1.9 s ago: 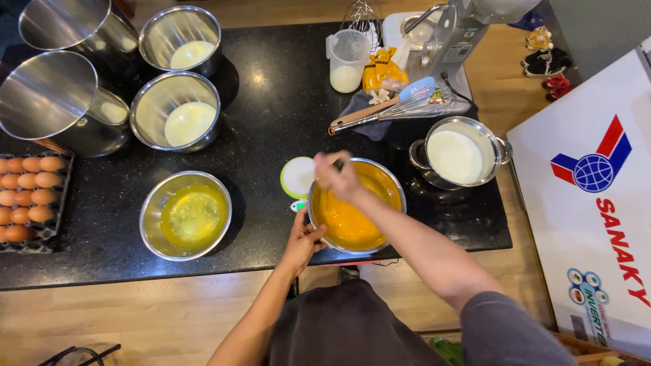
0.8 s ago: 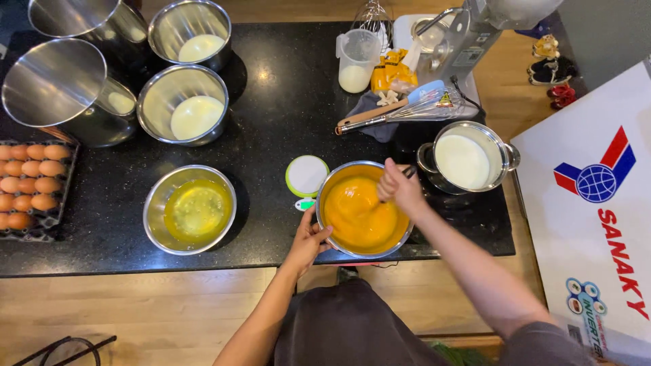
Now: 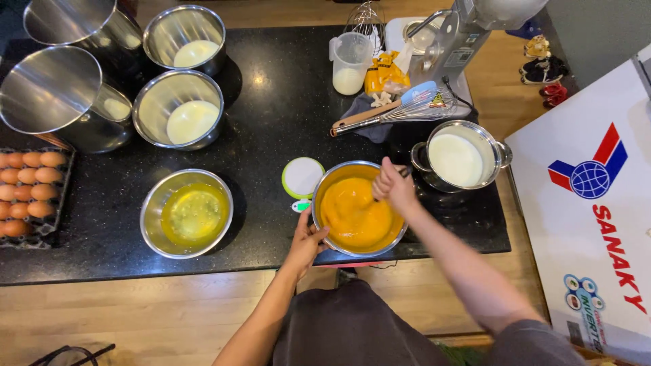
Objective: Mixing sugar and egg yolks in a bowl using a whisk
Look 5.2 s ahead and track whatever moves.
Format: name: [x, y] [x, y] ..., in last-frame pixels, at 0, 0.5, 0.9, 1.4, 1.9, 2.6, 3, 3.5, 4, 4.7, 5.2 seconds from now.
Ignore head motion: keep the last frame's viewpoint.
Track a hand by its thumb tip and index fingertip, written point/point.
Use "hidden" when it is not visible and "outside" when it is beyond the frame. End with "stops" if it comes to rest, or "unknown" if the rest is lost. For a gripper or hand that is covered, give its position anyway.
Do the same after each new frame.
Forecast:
steel bowl of egg yolks: [359, 208] [356, 210] [358, 209] [355, 208] [322, 170] [302, 162] stops
small black-handled whisk: [377, 198] [373, 190] [391, 196] [373, 195] [343, 147] [321, 153] [321, 153] [321, 153] [321, 153] hidden hidden
red plastic box lid: [356, 265] [356, 265] [356, 265] [356, 265] [356, 265] [356, 265] [356, 265] [356, 265] [356, 265] [354, 248] [367, 255]
left hand: [326, 227]/[314, 205] [328, 227]/[317, 208] [329, 228]/[315, 209] [327, 235]/[313, 210] [291, 204]/[278, 180] [268, 189]/[254, 170] [258, 197]/[252, 192] [277, 265]/[286, 267] [318, 294]/[323, 299] [333, 282]/[320, 261] [323, 285]/[311, 265]
right hand: [386, 158]/[395, 182] [401, 156]/[400, 178] [400, 148]/[404, 171] [385, 155]/[391, 181] [354, 118]/[364, 118] [319, 218]/[327, 213] [294, 236]/[305, 211] [306, 245]/[312, 217] [362, 287]/[369, 274] [369, 252]/[386, 256] [382, 255]/[386, 256]

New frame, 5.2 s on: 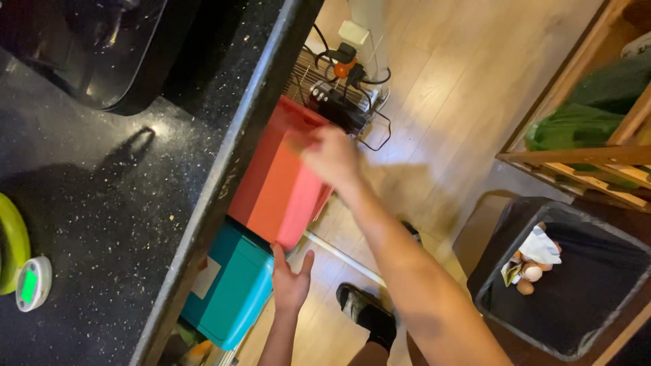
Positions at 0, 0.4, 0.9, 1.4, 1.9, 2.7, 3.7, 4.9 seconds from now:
red plastic box lid: [280, 175] [247, 226] [241, 202] [241, 202] [241, 202] [241, 202] hidden hidden
clear plastic bag of white powder: hidden [283, 123] [283, 123] [284, 120] [289, 127] [287, 139] outside hidden
left hand: [309, 255]/[279, 248] [360, 294]/[343, 276] [313, 221]/[310, 220] [284, 116]/[275, 105] [278, 109]/[269, 102] [254, 153]/[253, 156] outside/[469, 2] unknown
right hand: [304, 145]/[319, 136] [237, 246]/[246, 238] [336, 189]/[340, 189] [387, 207]/[389, 210] [405, 203]/[407, 212] [394, 232]/[396, 236] outside unknown

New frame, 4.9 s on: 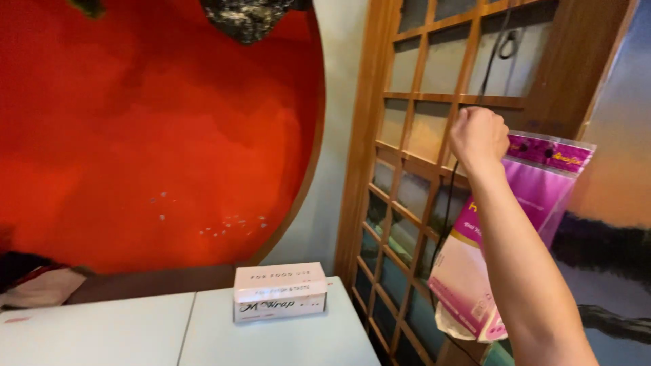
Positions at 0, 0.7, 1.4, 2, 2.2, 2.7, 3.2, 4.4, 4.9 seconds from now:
left hand: [264, 297]/[262, 301] [196, 362]/outside unknown

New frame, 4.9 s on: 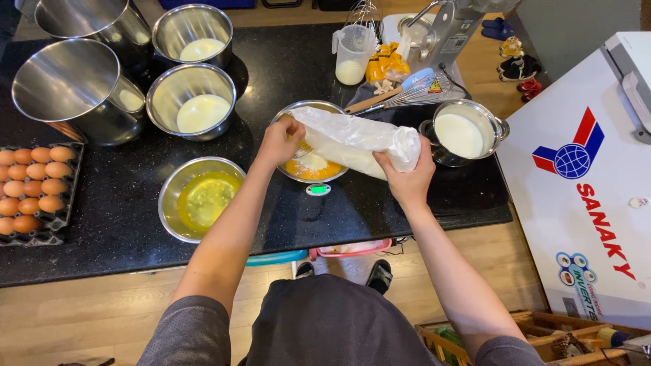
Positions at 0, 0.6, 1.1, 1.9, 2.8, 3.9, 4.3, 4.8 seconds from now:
clear plastic bag of white powder: [356, 140] [349, 140] [348, 140] [349, 141] [352, 141] [361, 141] [372, 141] [370, 157]
left hand: [303, 132]/[300, 131] [301, 132]/[296, 131] [299, 134]/[295, 133] [299, 132]/[294, 131] [300, 136]/[298, 135] [308, 135]/[304, 133] [311, 124]/[308, 124] [344, 109]/[338, 111]
right hand: [376, 152]/[403, 135] [372, 150]/[398, 132] [370, 147]/[396, 130] [372, 147]/[395, 132] [376, 149]/[399, 135] [387, 149]/[411, 138] [395, 151]/[426, 138] [394, 176]/[379, 172]

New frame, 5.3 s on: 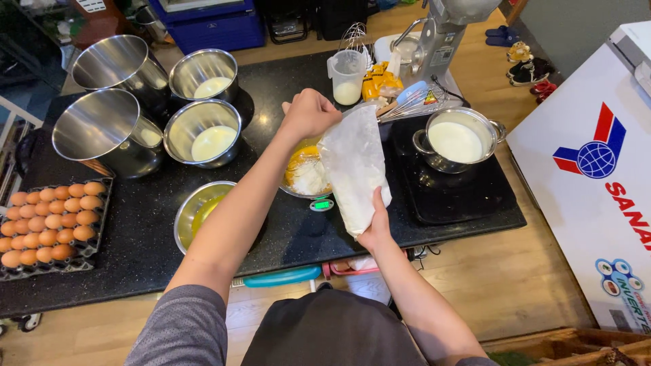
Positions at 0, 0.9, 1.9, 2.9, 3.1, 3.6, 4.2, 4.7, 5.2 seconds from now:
clear plastic bag of white powder: [356, 168] [364, 165] [363, 169] [370, 196] [378, 206] [406, 278] [386, 267] [380, 228] [395, 248]
left hand: [337, 117]/[331, 123] [322, 165]/[316, 142] [320, 158]/[318, 158] [327, 150]/[324, 160] [349, 165]/[337, 173] [386, 245]/[372, 250] [380, 257]/[372, 258] [396, 222]/[388, 223] [405, 239]/[396, 241]
right hand: [379, 188]/[355, 185] [392, 187]/[385, 182] [388, 190]/[378, 190] [398, 224]/[397, 218] [404, 237]/[405, 232] [421, 313]/[411, 302] [398, 268]/[399, 266] [378, 229]/[387, 235] [395, 249]/[394, 248]

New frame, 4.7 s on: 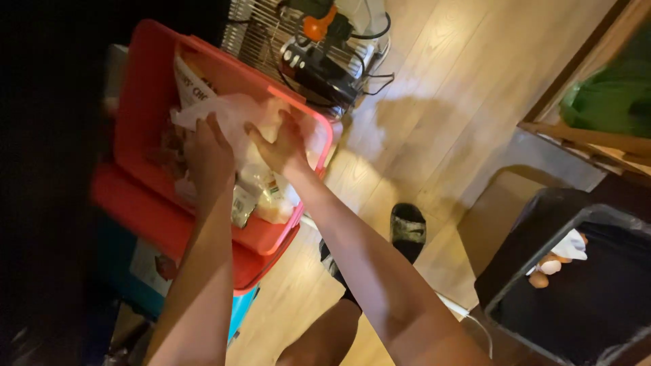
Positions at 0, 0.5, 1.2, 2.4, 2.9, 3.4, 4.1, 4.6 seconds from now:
red plastic box lid: [163, 226] [163, 226] [199, 250] [226, 155] [226, 147] [217, 166] [277, 203] [277, 203]
clear plastic bag of white powder: [239, 132] [291, 136] [261, 146] hidden hidden hidden hidden hidden
left hand: [218, 108]/[219, 123] [285, 105]/[281, 123] [306, 270]/[306, 276] [267, 253]/[276, 271] [264, 241]/[263, 242] [275, 252]/[285, 267] [603, 308]/[610, 291] [628, 328]/[631, 301]
right hand: [249, 130]/[283, 111] [265, 167]/[269, 159] [186, 305]/[199, 272] [294, 129]/[306, 106] [290, 124]/[307, 103] [311, 159]/[335, 128] [587, 324]/[585, 304] outside/[621, 297]

